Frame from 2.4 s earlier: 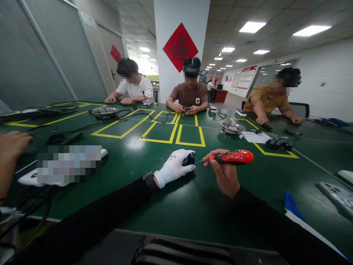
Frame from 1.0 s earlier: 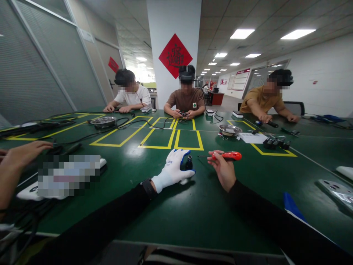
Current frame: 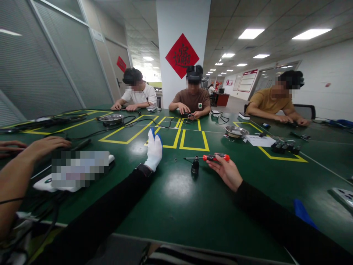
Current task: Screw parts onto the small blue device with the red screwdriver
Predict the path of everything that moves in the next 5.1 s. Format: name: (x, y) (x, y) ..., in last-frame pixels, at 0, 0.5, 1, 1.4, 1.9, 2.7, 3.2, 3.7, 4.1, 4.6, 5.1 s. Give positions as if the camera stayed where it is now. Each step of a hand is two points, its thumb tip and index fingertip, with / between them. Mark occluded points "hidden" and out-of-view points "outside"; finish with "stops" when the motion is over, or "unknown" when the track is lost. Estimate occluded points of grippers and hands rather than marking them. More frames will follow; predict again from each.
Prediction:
red and black screwdriver: (212, 158) (206, 157) (210, 154) (211, 155) (215, 154) (205, 171) (205, 167) (208, 160) (203, 163) (201, 169) (200, 162)
left hand: (158, 136)/(152, 130) (171, 151)/(171, 147) (173, 150)/(176, 146) (182, 156)/(182, 151) (179, 152)/(180, 152) (198, 165)/(203, 165) (199, 167)/(203, 168) (188, 156)/(192, 149) (168, 143)/(177, 137) (178, 157)/(173, 146) (181, 158)/(177, 145)
right hand: (216, 155)/(215, 154) (211, 156)/(209, 154) (217, 153)/(215, 153) (218, 153)/(215, 153) (219, 155)/(220, 151) (201, 173)/(203, 169) (203, 171)/(203, 169) (211, 158)/(210, 158) (209, 164)/(209, 166) (204, 167)/(203, 168) (203, 169)/(202, 171)

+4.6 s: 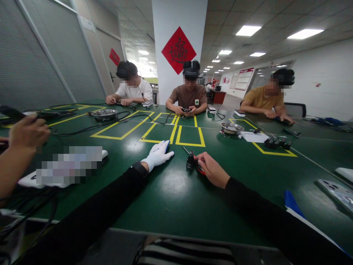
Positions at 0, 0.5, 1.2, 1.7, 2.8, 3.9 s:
red and black screwdriver: (197, 163) (196, 157) (207, 175) (203, 175) (203, 172) (202, 167)
left hand: (174, 153)/(169, 142) (177, 153)/(173, 141) (195, 167)/(195, 148) (194, 169)/(198, 155) stops

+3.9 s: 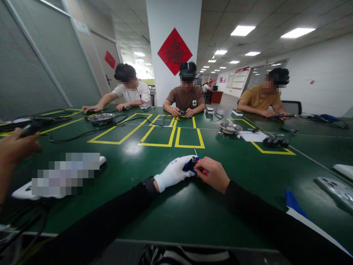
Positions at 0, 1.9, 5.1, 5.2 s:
red and black screwdriver: (202, 170) (202, 172) hidden (205, 163)
spare white and blue work glove: (303, 219) hidden (252, 188) (252, 188)
left hand: (195, 174)/(199, 158) (192, 170)/(194, 154) (174, 143)/(180, 141) (167, 139)/(174, 139)

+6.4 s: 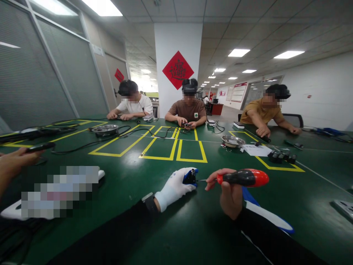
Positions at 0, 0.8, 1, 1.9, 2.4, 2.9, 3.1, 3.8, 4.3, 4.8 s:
red and black screwdriver: (238, 178) (231, 179) (233, 178) (232, 166) (233, 179) (232, 179) (229, 172) (231, 164) (229, 164) (233, 174)
left hand: (195, 187)/(196, 170) (197, 189)/(197, 173) (197, 188)/(197, 174) (197, 185)/(197, 174) (198, 187)/(198, 174) (198, 186)/(198, 175) (198, 186)/(198, 176) stops
right hand: (225, 180)/(219, 175) (217, 182)/(213, 177) (217, 182)/(214, 177) (215, 170)/(216, 171) (211, 182)/(214, 173) (211, 183)/(214, 175) (212, 178)/(214, 169) (222, 167)/(219, 162) (220, 169)/(217, 163) (218, 180)/(215, 170)

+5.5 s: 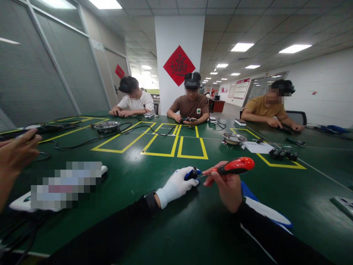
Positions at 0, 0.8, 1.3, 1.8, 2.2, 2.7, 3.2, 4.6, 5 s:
red and black screwdriver: (231, 168) (235, 164) (234, 168) (234, 168) (233, 169) (231, 165) (233, 172) (235, 178) (234, 177)
left hand: (198, 181)/(198, 178) (200, 185)/(199, 175) (200, 184)/(199, 175) (199, 185)/(199, 171) (200, 182)/(199, 175) (197, 181)/(198, 171) stops
right hand: (214, 171)/(215, 169) (223, 168)/(220, 162) (220, 171)/(218, 166) (220, 172)/(218, 166) (218, 173)/(217, 165) (211, 171)/(214, 166) (211, 175)/(211, 173) (213, 178)/(214, 175) (213, 178)/(214, 175)

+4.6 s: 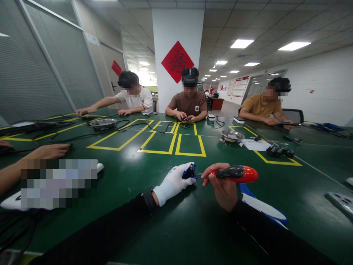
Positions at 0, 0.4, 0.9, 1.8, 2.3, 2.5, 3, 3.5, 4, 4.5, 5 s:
red and black screwdriver: (232, 174) (231, 173) (230, 170) (228, 166) (235, 175) (232, 167) (228, 165) (230, 164) (228, 169) (228, 162) (232, 168)
left hand: (195, 179)/(196, 165) (196, 179)/(196, 167) (196, 178)/(195, 176) (196, 176)/(195, 174) stops
right hand: (210, 175)/(211, 171) (210, 174)/(211, 171) (212, 172)/(211, 161) (208, 170)/(209, 167) (209, 168)/(209, 168) (214, 166)/(210, 155) (210, 167)/(210, 163) (217, 168)/(214, 163) (212, 172)/(209, 166) (216, 166)/(215, 161) (212, 168)/(214, 163)

